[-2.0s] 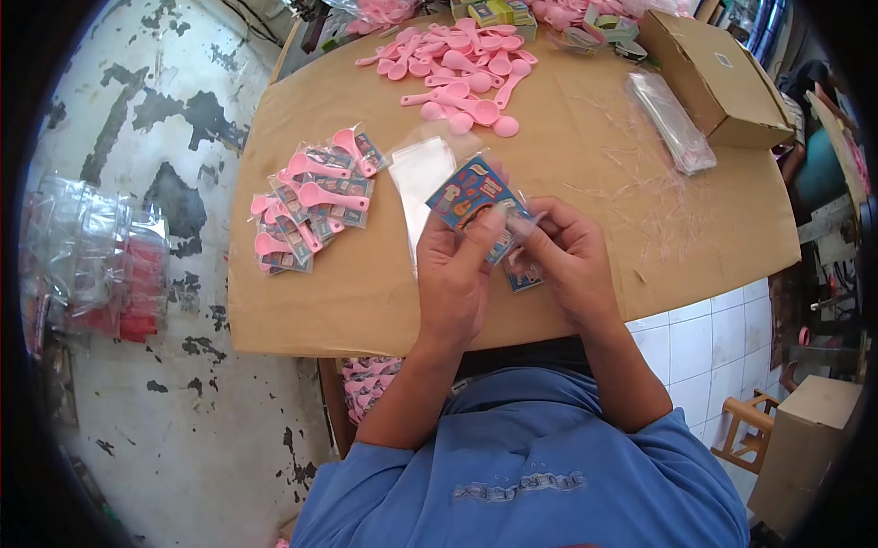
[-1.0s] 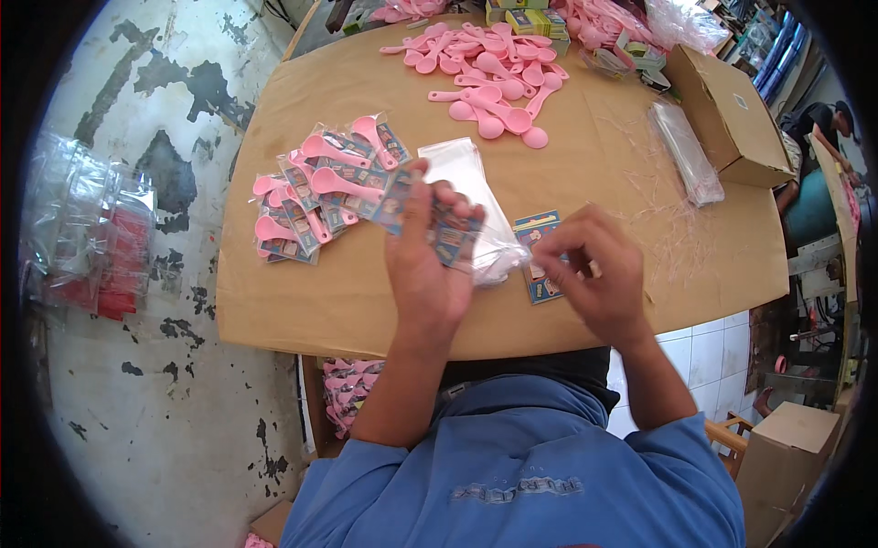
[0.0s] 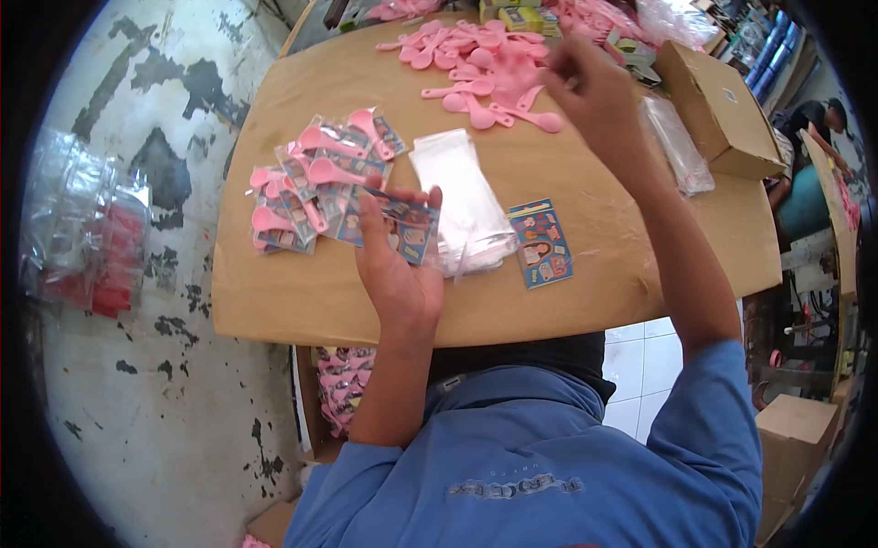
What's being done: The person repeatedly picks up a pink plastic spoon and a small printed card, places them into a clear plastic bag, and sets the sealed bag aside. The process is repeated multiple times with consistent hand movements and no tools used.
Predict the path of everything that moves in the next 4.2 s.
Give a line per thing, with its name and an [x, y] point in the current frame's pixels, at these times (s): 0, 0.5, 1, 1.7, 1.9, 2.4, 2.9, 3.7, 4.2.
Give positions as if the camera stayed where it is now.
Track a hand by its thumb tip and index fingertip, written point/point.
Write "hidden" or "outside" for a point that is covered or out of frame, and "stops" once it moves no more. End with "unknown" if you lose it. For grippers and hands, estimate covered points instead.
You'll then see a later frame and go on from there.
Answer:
blue printed card: [395, 225] [401, 216] [463, 218] [472, 244] [520, 242] [513, 272] [526, 272] [511, 248] [527, 260]
clear plastic bag: [403, 227] [413, 221] [473, 227] [489, 293] [522, 217] [516, 243] [531, 248] [513, 233] [527, 253]
pink plastic spoon: [524, 75] [484, 225] [457, 208] [482, 233] [528, 214] [517, 252] [536, 257] [508, 231] [527, 241]
left hand: [365, 201]/[382, 179] [377, 194]/[395, 166] [438, 188]/[472, 166] [451, 189]/[498, 173] [454, 190]/[483, 162] [527, 236]/[502, 175] [546, 253]/[527, 179] [512, 219]/[512, 199] [506, 229]/[510, 211]
right hand: [549, 73]/[553, 61] [552, 230]/[553, 226] [517, 254]/[536, 214] [529, 264]/[508, 251] [551, 231]/[555, 176] [558, 195]/[564, 162] [558, 183]/[564, 169] [585, 213]/[577, 197] [563, 217]/[553, 210]

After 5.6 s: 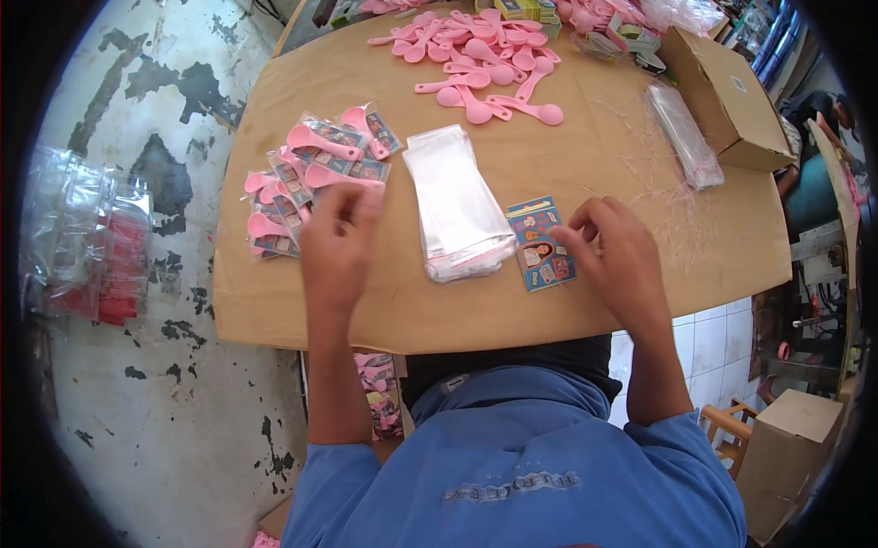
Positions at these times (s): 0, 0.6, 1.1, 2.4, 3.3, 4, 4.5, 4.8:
blue printed card: [540, 245] [584, 209] [659, 237] [463, 233] [513, 206] [497, 222] [513, 316] [514, 307]
clear plastic bag: [454, 203] [397, 170] [387, 178] [296, 208] [432, 186] [468, 195] [517, 290] [507, 278]
left hand: [367, 195]/[363, 190] [404, 207]/[397, 201] [382, 188]/[386, 186] [275, 213]/[287, 201] [445, 188]/[446, 163] [512, 220]/[509, 180] [474, 233]/[447, 157] [489, 235]/[482, 175]
right hand: [559, 237]/[582, 229] [583, 219]/[598, 222] [644, 250]/[656, 249] [467, 242]/[483, 231] [532, 219]/[525, 209] [525, 222]/[524, 217] [516, 278]/[535, 279] [532, 279]/[556, 273]

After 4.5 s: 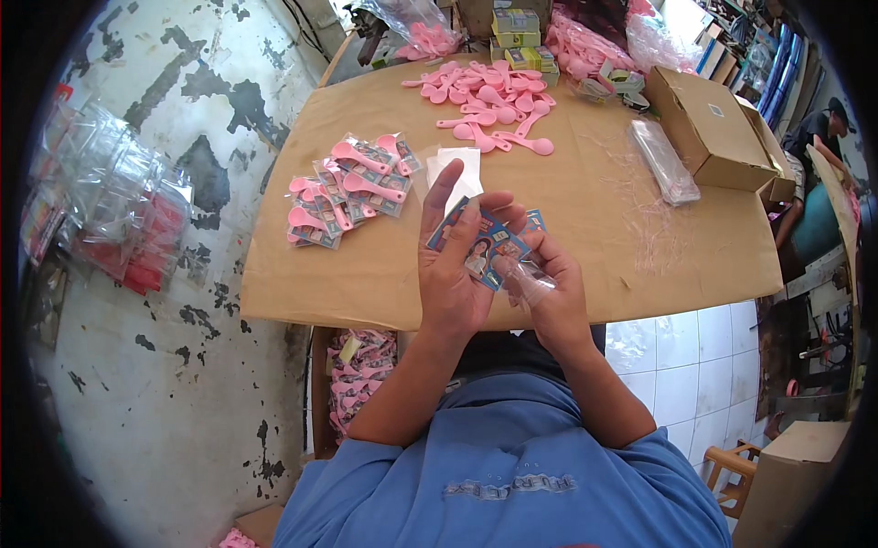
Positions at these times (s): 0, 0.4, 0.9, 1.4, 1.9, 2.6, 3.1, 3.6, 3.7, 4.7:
blue printed card: [480, 247] [476, 242] [418, 255] [430, 266] [393, 230] [462, 235] [461, 231] [512, 243] [506, 257] [505, 271]
clear plastic bag: [497, 260] [487, 252] [431, 263] [441, 275] [405, 234] [471, 241] [471, 249] [517, 219] [508, 230] [513, 249]
pink plastic spoon: [527, 142] [527, 142] [527, 142] [522, 131] [522, 245] [455, 218] [448, 211] [506, 234] [503, 241] [510, 243]
left hand: [464, 212]/[450, 163] [476, 218]/[476, 181] [394, 224]/[415, 204] [405, 241]/[429, 224] [354, 214]/[374, 192] [435, 208]/[460, 187] [448, 191]/[475, 177] [481, 209]/[496, 182] [505, 222]/[506, 192] [513, 250]/[502, 201]
right hand: [500, 259]/[516, 264] [512, 261]/[532, 257] [525, 156]/[515, 140] [539, 144]/[531, 129] [574, 247]/[581, 245] [499, 257]/[517, 237] [532, 244]/[519, 228] [527, 235]/[533, 184] [518, 243]/[525, 195] [593, 173]/[600, 160]

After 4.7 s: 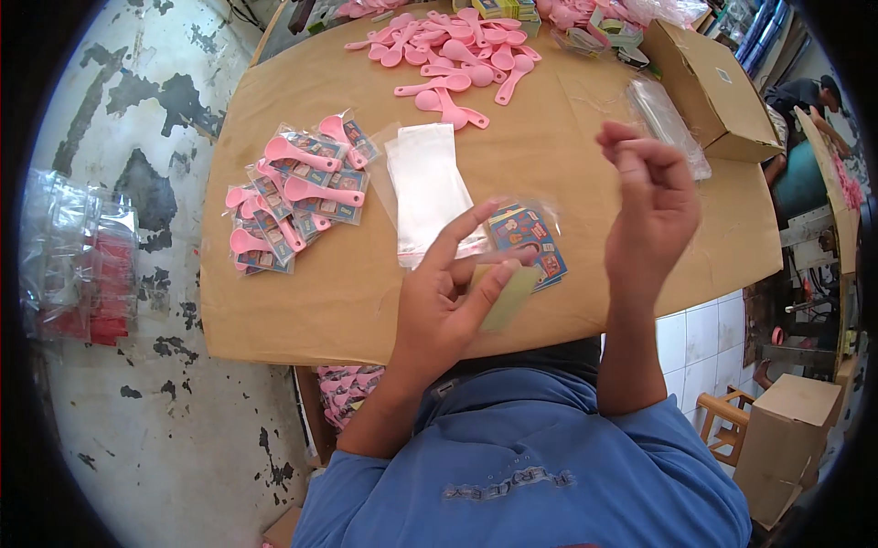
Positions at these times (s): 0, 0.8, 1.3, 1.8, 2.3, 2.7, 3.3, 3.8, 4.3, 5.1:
blue printed card: [503, 293] [516, 290] [514, 265] [519, 265] [527, 276] [521, 265] [504, 227] [310, 204] stops
clear plastic bag: [512, 263] [520, 263] [514, 251] [519, 259] [527, 276] [521, 265] [504, 227] [310, 204] stops
pink plastic spoon: [513, 271] [518, 256] [521, 245] [522, 254] [529, 280] [520, 260] [504, 225] [300, 204] stops
blue printed card: [530, 245] [530, 245] [530, 245] [530, 245] [530, 245] [530, 245] [530, 245] [530, 245] [529, 245] [517, 258]
clear plastic bag: hidden hidden hidden hidden hidden hidden hidden [393, 185] [379, 178] [371, 212]
left hand: [514, 270]/[493, 201] [530, 272]/[515, 202] [515, 238]/[516, 217] [507, 242]/[508, 215] [478, 248]/[487, 237] [505, 252]/[477, 201] [492, 251]/[480, 201] [322, 234]/[318, 219] [405, 223]/[394, 232] [382, 227]/[383, 211]
right hand: [614, 165]/[623, 149] [559, 210]/[565, 193] [616, 221]/[611, 215] [556, 227]/[545, 218] [581, 260]/[553, 261] [556, 268]/[563, 233] [542, 250]/[554, 198] [537, 254]/[564, 231] [542, 239]/[565, 238] [537, 264]/[534, 247]

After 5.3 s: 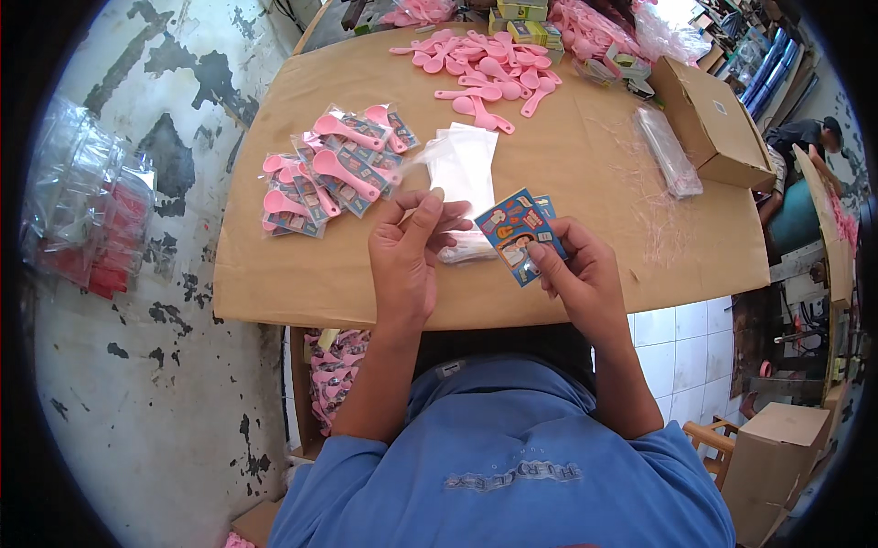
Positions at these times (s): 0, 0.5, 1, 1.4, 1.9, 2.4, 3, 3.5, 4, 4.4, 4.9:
blue printed card: [521, 237] [527, 220] [520, 212] [493, 208] [521, 169] [487, 204] [419, 184] [383, 205] [367, 199] [412, 184] [469, 190]
clear plastic bag: [428, 195] [455, 180] [464, 200] [470, 206] [507, 180] [494, 239] [447, 219] [414, 226] [384, 212] [414, 202] [474, 222]
pink plastic spoon: [484, 115] [484, 115] [484, 115] [484, 115] [484, 115] [484, 115] [484, 115] [481, 113] [529, 140] [484, 234] [445, 198]
left hand: [433, 202]/[436, 193] [462, 202]/[472, 200] [468, 205]/[475, 198] [479, 210]/[485, 205] [519, 220]/[517, 196] [456, 192]/[449, 147] [426, 183]/[445, 158] [375, 195]/[399, 176] [340, 189]/[359, 168] [366, 179]/[389, 153] [432, 186]/[461, 163]
right hand: [535, 249]/[531, 240] [541, 238]/[536, 235] [537, 236]/[533, 231] [520, 237]/[516, 231] [538, 215]/[535, 205] [510, 239]/[517, 243] [495, 240]/[513, 226] [506, 127]/[501, 109] [571, 151]/[567, 142] [539, 248]/[533, 239] [496, 242]/[515, 216]

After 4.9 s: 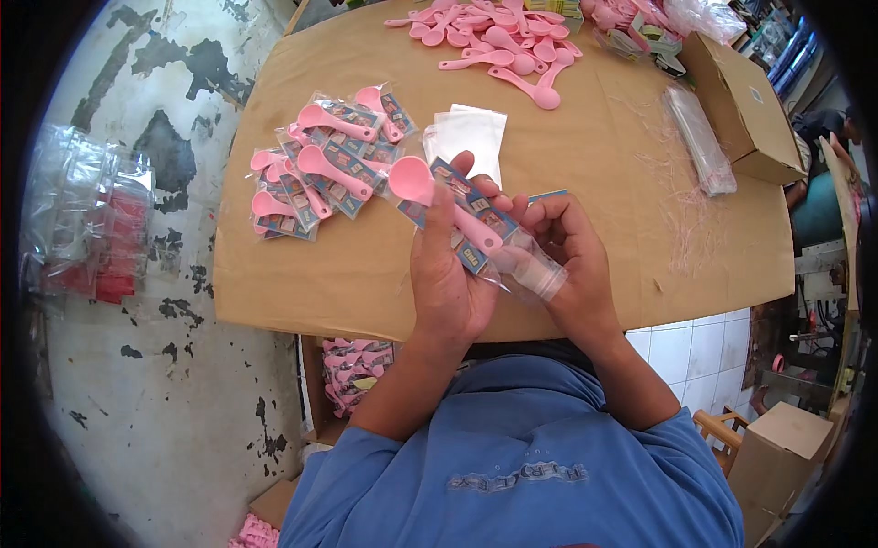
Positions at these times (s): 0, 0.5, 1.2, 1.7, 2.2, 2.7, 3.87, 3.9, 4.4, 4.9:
blue printed card: [458, 216] [465, 215] [536, 227] [516, 259] [537, 279] [509, 256] [519, 255] [519, 257] [518, 270] [500, 243]
clear plastic bag: [476, 232] [474, 232] [574, 223] [519, 234] [543, 251] [514, 231] [519, 250] [519, 252] [518, 273] [500, 243]
pink plastic spoon: [442, 203] [455, 200] [548, 221] [508, 277] [507, 272] [505, 267] [521, 268] [520, 270] [521, 282] [502, 233]
left hand: [425, 190]/[461, 158] [448, 177]/[488, 153] [453, 189]/[482, 155] [527, 234]/[512, 172] [543, 264]/[539, 189] [513, 237]/[515, 200] [495, 235]/[500, 210] [494, 236]/[500, 210] [474, 256]/[481, 248] [484, 255]/[495, 214]
right hand: [502, 252]/[526, 220] [525, 279]/[518, 259] [568, 240]/[563, 195] [581, 200]/[607, 156] [572, 201]/[577, 182] [718, 146]/[720, 143] [550, 226]/[544, 216] [552, 225]/[545, 216] [566, 250]/[555, 250] [553, 256]/[556, 205]

